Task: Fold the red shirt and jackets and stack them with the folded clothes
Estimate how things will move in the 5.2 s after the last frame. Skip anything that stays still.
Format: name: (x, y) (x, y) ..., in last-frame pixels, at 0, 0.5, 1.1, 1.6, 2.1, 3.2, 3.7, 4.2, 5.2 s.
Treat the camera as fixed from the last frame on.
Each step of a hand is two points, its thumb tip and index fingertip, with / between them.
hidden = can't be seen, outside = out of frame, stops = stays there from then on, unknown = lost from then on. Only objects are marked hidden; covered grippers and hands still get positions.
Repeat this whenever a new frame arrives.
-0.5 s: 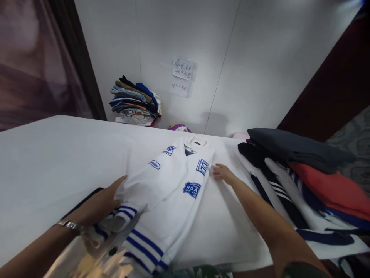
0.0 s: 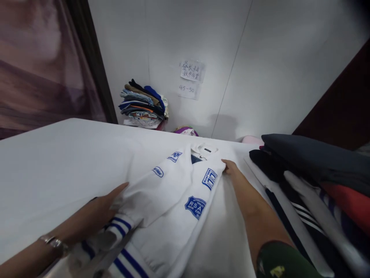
white jacket with blue stripes and patches: (168, 205) (178, 211) (175, 209) (175, 210) (173, 209) (189, 211) (188, 213) stops
right hand: (221, 157)/(221, 157) (276, 234)/(276, 225) (232, 170)/(228, 163) (234, 174)/(231, 174) (230, 176)/(228, 175) (197, 195)/(195, 185) (145, 205)/(145, 190) (178, 165)/(168, 165) (140, 206)/(142, 192)

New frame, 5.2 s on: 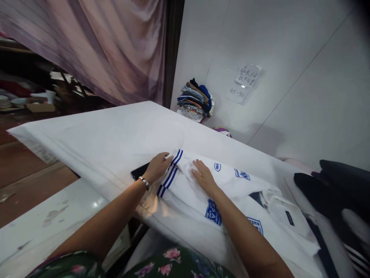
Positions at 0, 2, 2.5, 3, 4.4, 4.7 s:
white jacket with blue stripes and patches: (223, 193) (212, 189) (212, 190) (211, 189) (215, 191) (217, 193)
left hand: (173, 157)/(171, 156) (181, 154)/(177, 141) (195, 162)/(195, 151) (200, 177)/(199, 166) (201, 178)/(201, 168) (202, 180)/(201, 168)
right hand: (192, 171)/(191, 163) (231, 186)/(234, 175) unknown

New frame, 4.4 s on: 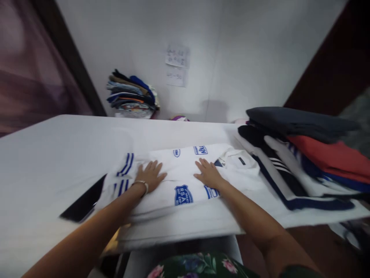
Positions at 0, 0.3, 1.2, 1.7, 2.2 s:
left hand: (164, 174)/(161, 164) (165, 175)/(161, 164) (132, 164)/(121, 156) (131, 167)/(117, 160) (131, 175)/(120, 156)

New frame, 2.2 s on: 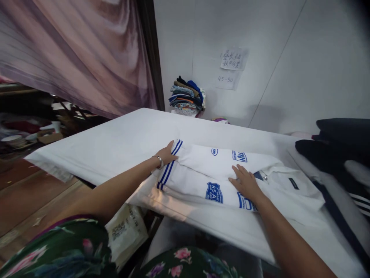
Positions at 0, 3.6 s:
white jacket with blue stripes and patches: (220, 176) (241, 181)
left hand: (177, 157)/(172, 141) (239, 159)/(237, 151)

